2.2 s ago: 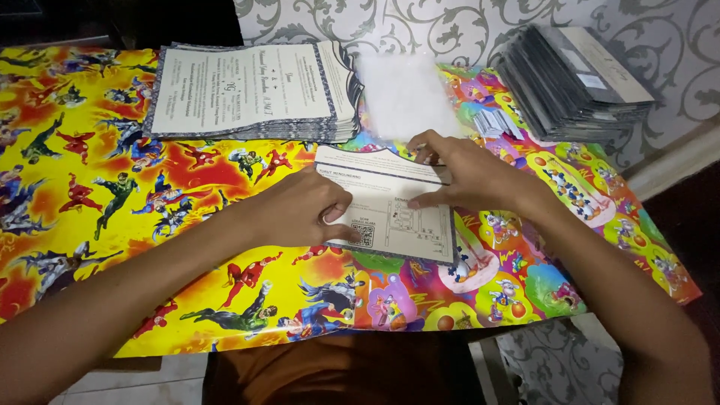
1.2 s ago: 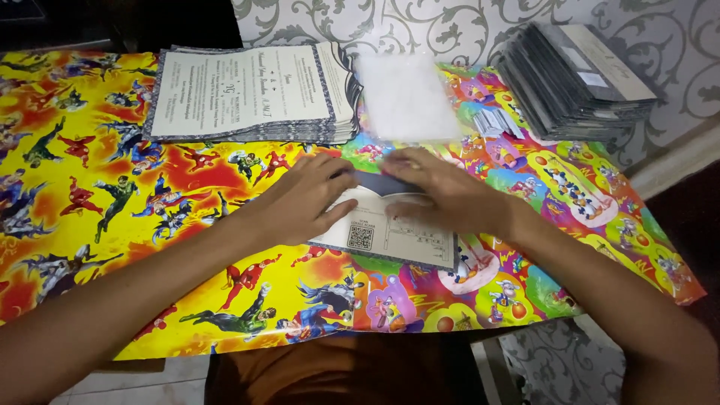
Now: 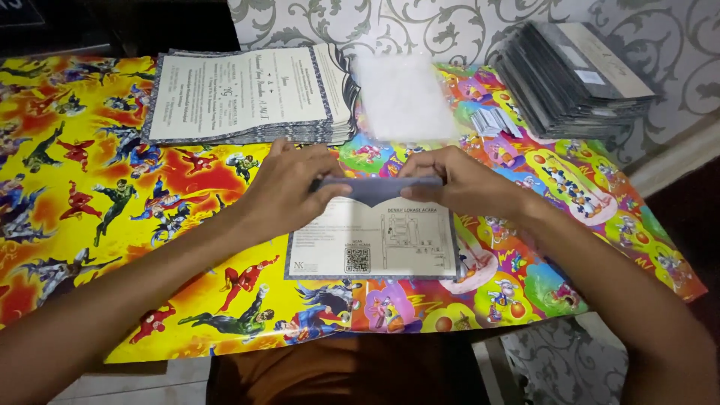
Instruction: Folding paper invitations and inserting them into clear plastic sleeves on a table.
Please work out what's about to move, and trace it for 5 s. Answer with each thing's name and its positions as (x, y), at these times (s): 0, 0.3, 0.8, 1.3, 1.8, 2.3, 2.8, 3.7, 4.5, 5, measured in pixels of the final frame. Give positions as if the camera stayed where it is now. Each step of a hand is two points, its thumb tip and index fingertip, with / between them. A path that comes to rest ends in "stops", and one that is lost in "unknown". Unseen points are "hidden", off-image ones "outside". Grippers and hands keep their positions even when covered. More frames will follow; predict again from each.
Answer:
navy and cream paper invitation: (372, 228) (379, 215) (385, 199) (385, 193) (374, 220) (360, 152) (382, 166) (393, 205) (384, 216) (385, 215)
left hand: (347, 190)/(339, 180) (341, 169)/(340, 172) (336, 147)/(335, 170) (334, 147)/(334, 151) (317, 131)/(349, 163) (336, 150)/(299, 165) (323, 165)/(321, 163) (320, 150)/(314, 119) (359, 249)/(362, 183) (367, 250)/(371, 188)
right hand: (406, 195)/(399, 193) (421, 183)/(402, 184) (430, 163)/(420, 164) (431, 165)/(417, 153) (438, 177)/(443, 171) (417, 146)/(410, 126) (430, 140)/(419, 137) (410, 163)/(405, 170) (382, 258)/(363, 189) (386, 262)/(369, 191)

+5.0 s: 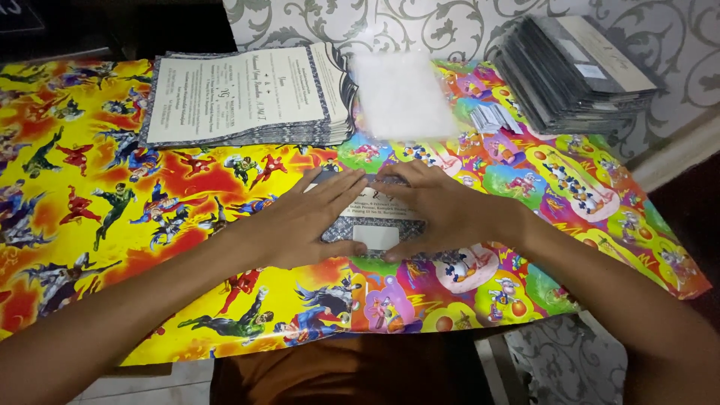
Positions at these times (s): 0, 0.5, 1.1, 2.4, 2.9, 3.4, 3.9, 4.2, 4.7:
navy and cream paper invitation: (384, 215) (383, 214) (382, 214) (388, 214) (407, 210) stops
clear plastic sleeve: hidden hidden hidden hidden (399, 94) (417, 96) (390, 122) (384, 119) (382, 125)
left hand: (366, 251)/(370, 187) (368, 253)/(369, 184) (364, 254)/(367, 185) (353, 229)/(363, 190) (373, 238)/(376, 201) (331, 147)/(309, 103) (323, 140)/(336, 151) stops
right hand: (386, 263)/(367, 191) (378, 252)/(374, 189) (389, 214)/(376, 184) (436, 141)/(423, 120) (447, 109)/(443, 106) (518, 49)/(499, 47) (461, 86)/(434, 92) (418, 135)/(428, 98) (426, 128)/(432, 97)

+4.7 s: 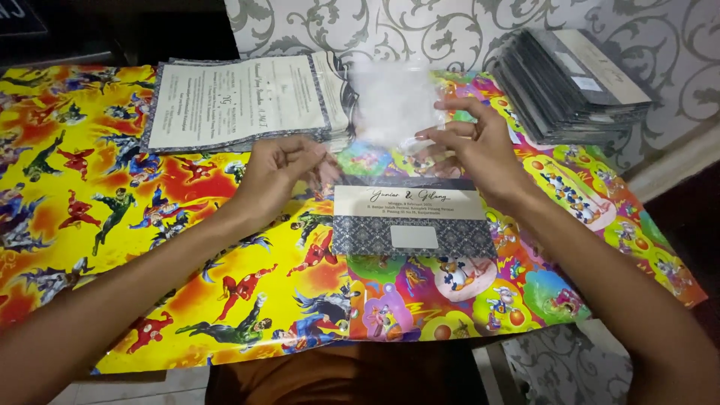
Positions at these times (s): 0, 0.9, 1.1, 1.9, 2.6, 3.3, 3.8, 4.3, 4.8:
left hand: (322, 148)/(336, 161) (321, 151)/(330, 163) (319, 150)/(327, 158) (311, 146)/(325, 158) (300, 137)/(312, 145) (304, 136)/(315, 146) (302, 136)/(313, 148) (325, 158)/(336, 168) (326, 158)/(335, 170)
right hand: (426, 137)/(432, 107) (440, 125)/(444, 129) (441, 126)/(445, 130) (453, 117)/(449, 118) (431, 134)/(435, 134) (433, 141)/(427, 137) (457, 135)/(451, 121) (440, 118)/(448, 116) (442, 116)/(440, 115)

